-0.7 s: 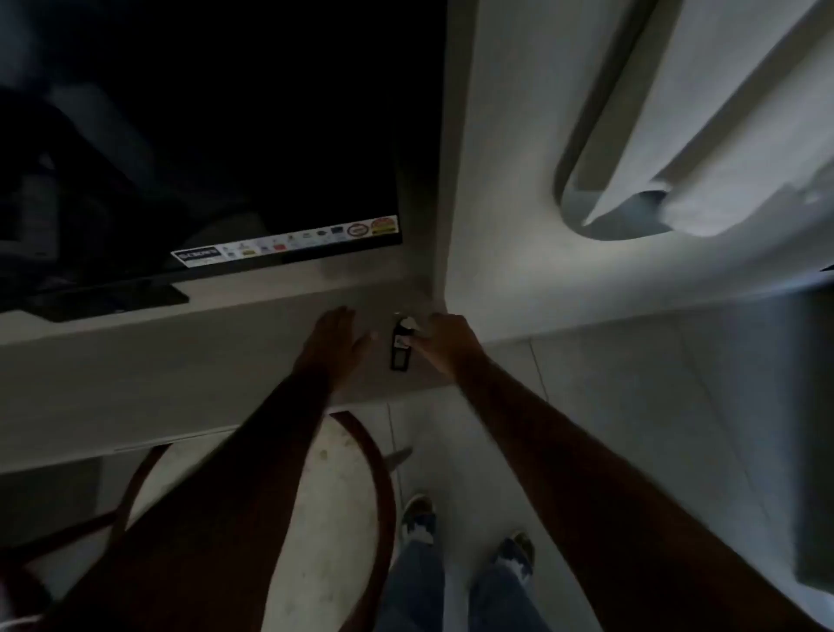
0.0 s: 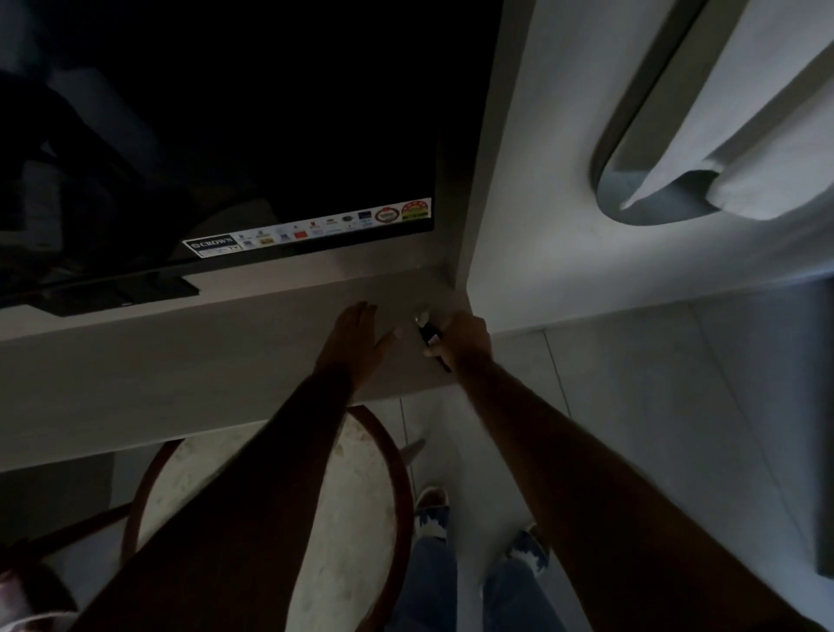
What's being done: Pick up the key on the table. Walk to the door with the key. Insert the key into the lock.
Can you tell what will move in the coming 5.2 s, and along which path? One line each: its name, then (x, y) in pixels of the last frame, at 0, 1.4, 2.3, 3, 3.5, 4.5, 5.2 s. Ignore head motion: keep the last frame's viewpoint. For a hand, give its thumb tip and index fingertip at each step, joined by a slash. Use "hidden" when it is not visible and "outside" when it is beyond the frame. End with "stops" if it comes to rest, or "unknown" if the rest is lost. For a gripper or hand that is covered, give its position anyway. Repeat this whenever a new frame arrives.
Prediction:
key with black plastic tag: (433, 340) outside outside hidden hidden outside outside
left hand: (395, 331)/(370, 306) outside outside unknown
right hand: (422, 355)/(439, 337) outside outside unknown

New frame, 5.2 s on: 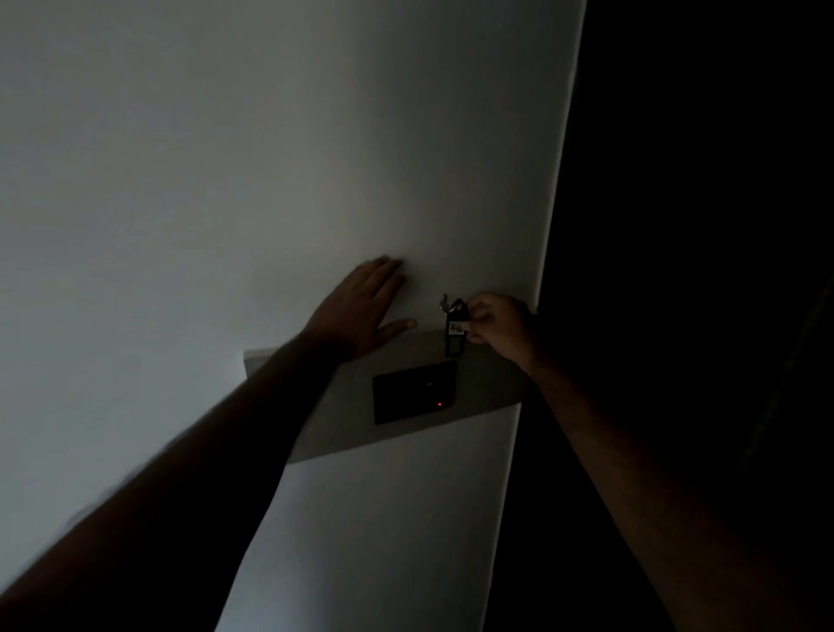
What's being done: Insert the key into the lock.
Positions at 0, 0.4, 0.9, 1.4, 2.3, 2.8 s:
key with black plastic tag: (455, 326) (452, 321) (443, 315) (439, 342) (433, 356) (433, 367)
left hand: (411, 320)/(394, 275) (412, 319)/(387, 278) (379, 301)/(341, 247) (384, 301)/(342, 250) (390, 304)/(342, 248) (390, 304)/(343, 249)
right hand: (463, 327)/(466, 316) (461, 323)/(461, 306) (451, 318)/(449, 292) (447, 345)/(440, 320) (444, 360)/(434, 333) (441, 370)/(432, 343)

